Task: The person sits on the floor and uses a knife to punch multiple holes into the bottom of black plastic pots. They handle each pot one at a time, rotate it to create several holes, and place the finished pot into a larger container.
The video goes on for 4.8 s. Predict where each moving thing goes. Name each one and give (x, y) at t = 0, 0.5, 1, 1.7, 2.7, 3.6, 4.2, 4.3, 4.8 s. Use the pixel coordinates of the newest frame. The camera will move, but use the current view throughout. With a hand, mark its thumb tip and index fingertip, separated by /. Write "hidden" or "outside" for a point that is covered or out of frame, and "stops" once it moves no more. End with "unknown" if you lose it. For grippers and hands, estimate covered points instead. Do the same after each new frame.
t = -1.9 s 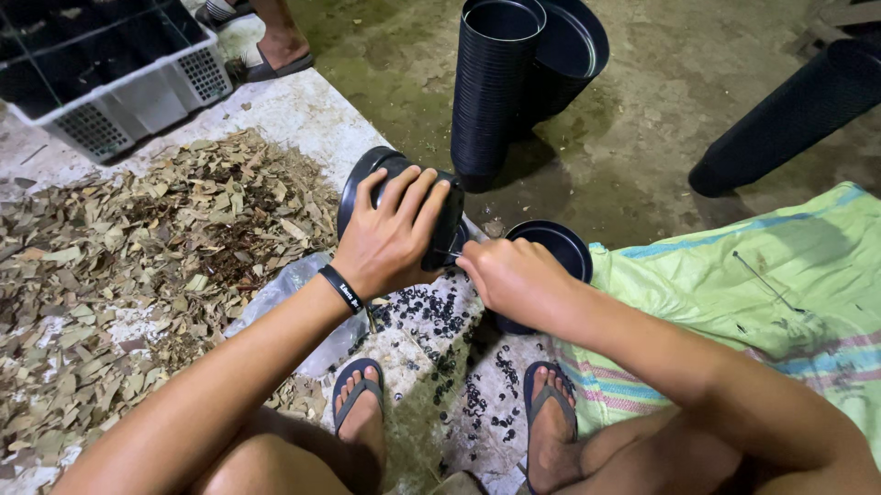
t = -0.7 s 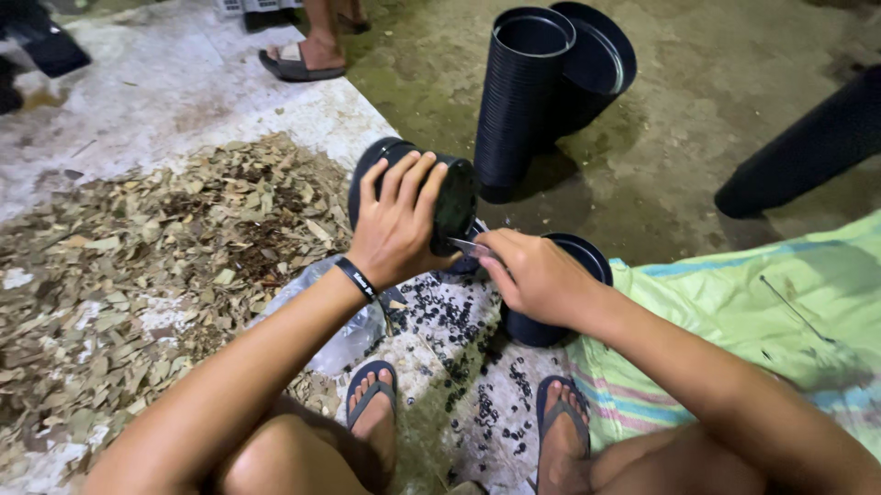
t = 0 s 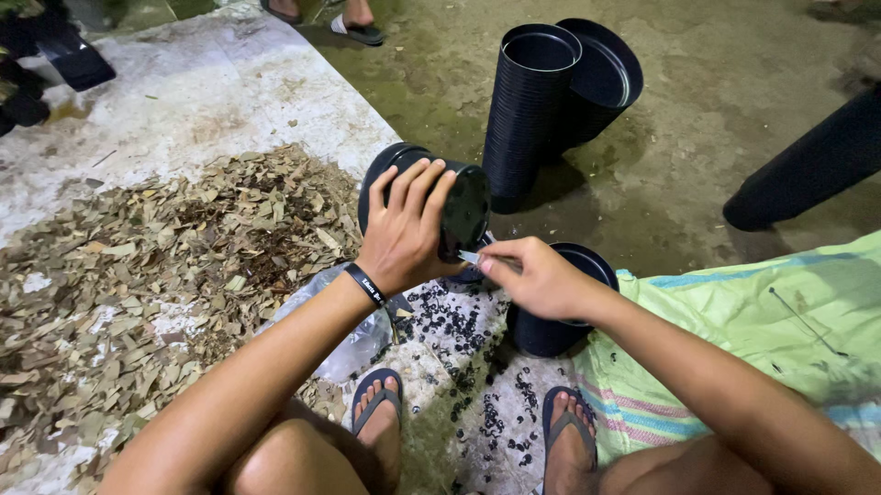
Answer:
black plastic pot: (427, 205) (429, 202) (433, 210) (440, 201) (439, 222) (457, 230) (461, 233) (463, 235) (491, 218)
small knife: (482, 260) (482, 260) (488, 267) (486, 258) (492, 261) (498, 247) (538, 231) (551, 224) (585, 195)
left hand: (461, 261)/(449, 170) (470, 256)/(454, 172) (472, 267)/(459, 182) (480, 262)/(465, 185) (470, 275)/(436, 178) (486, 273)/(456, 181) (471, 284)/(438, 179) stops
right hand: (480, 265)/(473, 267) (485, 268)/(494, 274) (487, 276)/(489, 266) (489, 252)/(488, 281) (502, 266)/(512, 264) (487, 257)/(492, 255) (520, 250)/(521, 252) (521, 235)/(538, 246) (552, 217)/(568, 216)

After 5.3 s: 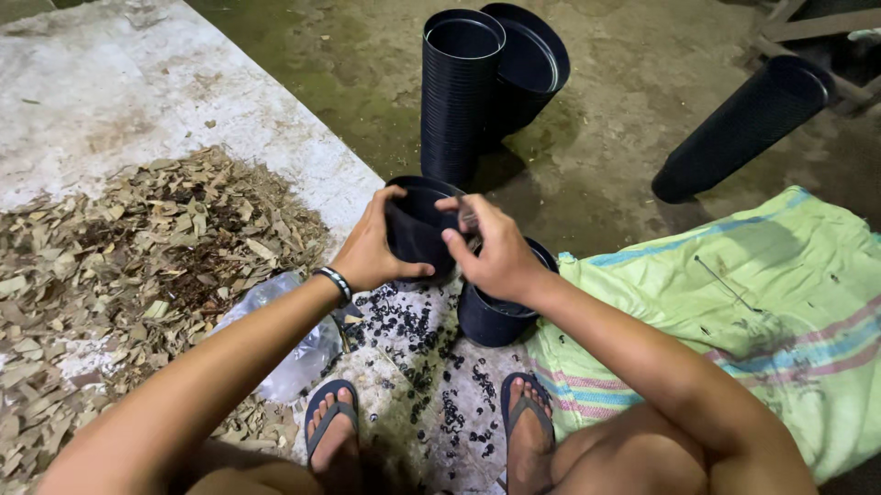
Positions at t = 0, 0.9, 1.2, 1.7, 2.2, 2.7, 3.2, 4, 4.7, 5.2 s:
black plastic pot: (424, 227) (414, 245) stops
black plastic pot: (507, 282) (508, 287) (513, 285) (510, 285) (510, 286) (509, 277) (436, 231) (430, 293) (411, 282) (417, 291)
small knife: (467, 217) (510, 207) (511, 202) (517, 201) (518, 201) (535, 189) (509, 208) (491, 234) (477, 256) (467, 259)
left hand: (429, 273)/(398, 189) (498, 328)/(501, 318) (502, 324)/(504, 322) (491, 320)/(499, 319) (491, 326)/(501, 325) (503, 290)/(507, 283) (373, 219)/(385, 228) (414, 359)/(424, 224) (417, 335)/(420, 228) (423, 345)/(429, 240)
right hand: (448, 236)/(449, 209) (489, 223)/(486, 216) (489, 222)/(493, 220) (494, 216)/(493, 214) (495, 215)/(495, 215) (510, 201)/(522, 206) (464, 282)/(494, 191) (464, 344)/(454, 261) (471, 268)/(486, 255) (469, 268)/(482, 256)

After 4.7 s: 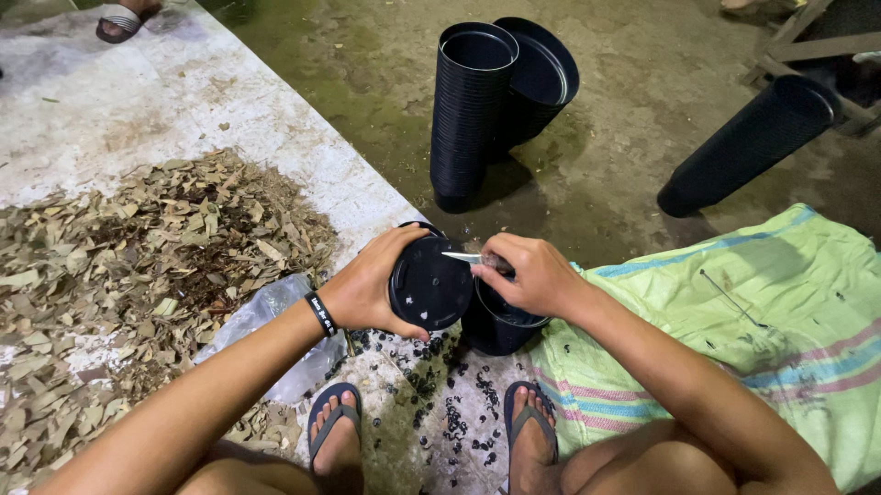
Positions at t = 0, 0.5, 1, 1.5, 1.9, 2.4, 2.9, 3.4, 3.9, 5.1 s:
black plastic pot: (424, 286) (429, 296) (426, 302) (423, 304) (419, 289) (408, 277) (406, 279) (390, 261) (392, 242) (398, 228)
small knife: (483, 260) (474, 263) (467, 266) (465, 268) (462, 257) (463, 256) (461, 254) (449, 251) (452, 243) (459, 244)
left hand: (423, 338)/(427, 232) (429, 349)/(436, 243) (430, 352)/(439, 252) (430, 352)/(438, 255) (434, 340)/(441, 242) (428, 338)/(443, 246) (425, 332)/(426, 235) (407, 323)/(427, 233) (416, 308)/(427, 220) (431, 280)/(433, 219)
right hand: (477, 272)/(492, 259) (476, 272)/(489, 261) (467, 276)/(485, 264) (468, 278)/(485, 272) (461, 268)/(486, 266) (462, 265)/(485, 275) (482, 272)/(452, 249) (461, 265)/(445, 247) (465, 255)/(455, 237) (466, 238)/(460, 263)

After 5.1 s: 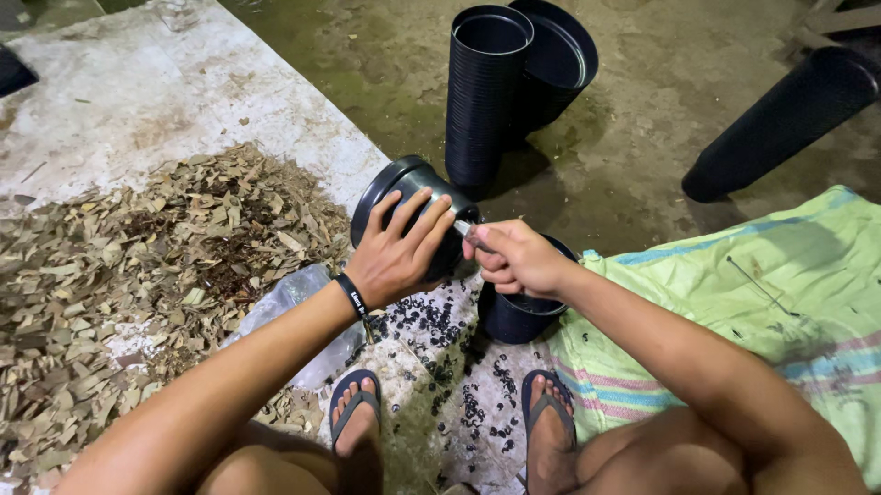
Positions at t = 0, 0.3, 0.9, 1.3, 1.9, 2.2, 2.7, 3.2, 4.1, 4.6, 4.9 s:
black plastic pot: (413, 220) (416, 241) (421, 253) (422, 262) (418, 271) (413, 260) (408, 243) (401, 230) (405, 230) (414, 235) (425, 260)
small knife: (475, 237) (484, 238) (493, 256) (474, 261) (465, 278) (467, 267) (475, 260) (472, 244) (475, 256) (482, 261) (498, 276)
left hand: (447, 272)/(448, 211) (438, 296)/(420, 196) (430, 300)/(413, 199) (432, 304)/(419, 207) (436, 310)/(421, 223) (435, 311)/(429, 216) (435, 306)/(442, 209) (430, 295)/(429, 199) (436, 287)/(441, 214) (443, 297)/(437, 226) (439, 315)/(418, 211)
right hand: (482, 230)/(476, 256) (495, 237)/(487, 261) (498, 264)/(499, 247) (487, 267)/(486, 249) (479, 282)/(477, 260) (470, 275)/(490, 270) (472, 262)/(482, 285) (483, 260)/(483, 246) (474, 268)/(489, 271) (489, 256)/(489, 285) (505, 273)/(509, 298)

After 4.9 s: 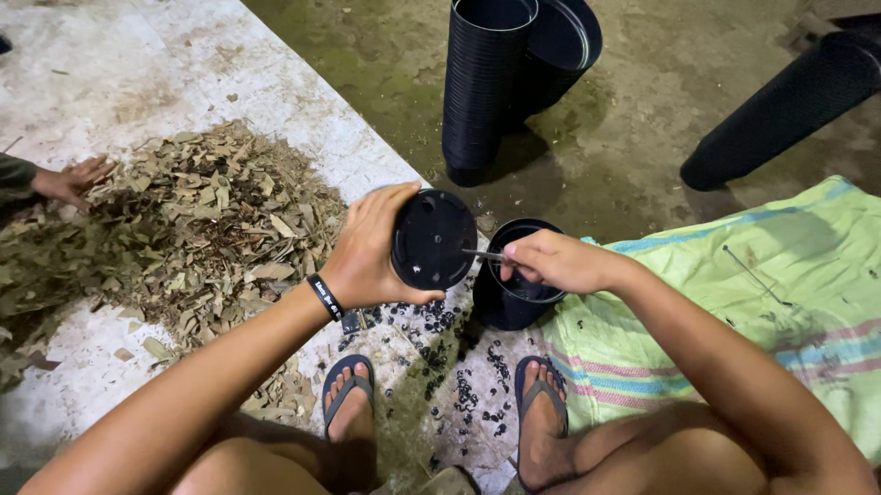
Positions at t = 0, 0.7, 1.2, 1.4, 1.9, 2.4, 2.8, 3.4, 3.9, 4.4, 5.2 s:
black plastic pot: (424, 239) (437, 255) (435, 253) (433, 250) (423, 254) (423, 270) (434, 278) (419, 237) (427, 240) (422, 225) (419, 207)
small knife: (498, 257) (498, 263) (486, 251) (486, 250) (493, 251) (458, 278) (447, 285) (460, 275) (461, 267) (464, 273) (471, 278)
left hand: (438, 296)/(418, 188) (447, 301)/(432, 198) (455, 290)/(426, 196) (453, 293)/(431, 193) (432, 302)/(422, 198) (436, 318)/(428, 213) (450, 325)/(444, 222) (446, 295)/(455, 201) (456, 294)/(445, 196) (459, 280)/(445, 184) (454, 272)/(452, 187)
right hand: (506, 254)/(509, 279) (509, 277)/(507, 258) (498, 262)/(498, 236) (489, 261)/(510, 252) (501, 261)/(502, 250) (472, 287)/(472, 272) (474, 295)/(456, 263) (461, 282)/(482, 282) (488, 283)/(478, 269) (468, 267)/(463, 287) (466, 267)/(471, 288)

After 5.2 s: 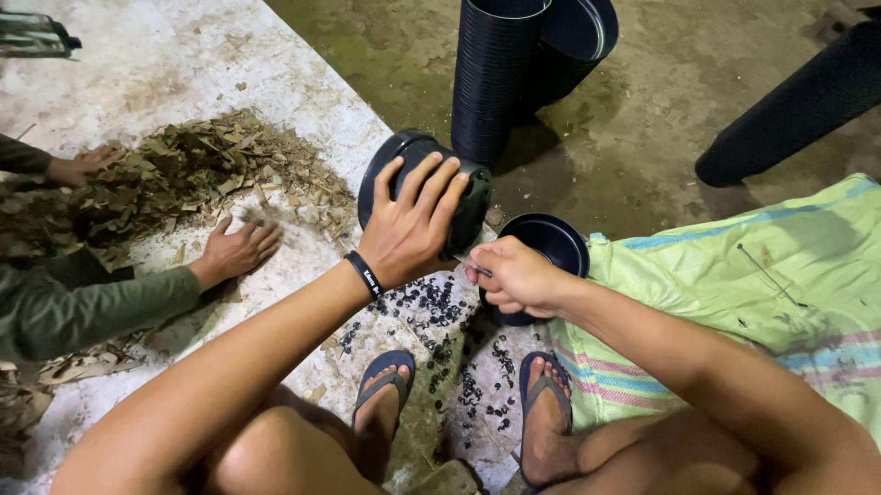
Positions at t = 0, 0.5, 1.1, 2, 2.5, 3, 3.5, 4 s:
black plastic pot: (425, 195) (420, 194) (428, 187) (438, 220) (435, 208) (458, 204) (463, 212) (431, 202)
small knife: (478, 268) (465, 255) (480, 258) (485, 254) (493, 249) (547, 172) (538, 176) (533, 185)
left hand: (460, 262)/(460, 174) (459, 257)/(454, 168) (467, 243)/(463, 171) (471, 268)/(439, 170) (466, 264)/(432, 160) (438, 203)/(417, 151) (395, 166)/(401, 163) (396, 200)/(392, 198)
right hand: (472, 257)/(477, 278) (473, 267)/(477, 258) (480, 245)/(475, 269) (492, 268)/(494, 249) (499, 251)/(517, 264) (529, 183)/(529, 193) (517, 206)/(533, 199) (512, 204)/(511, 197)

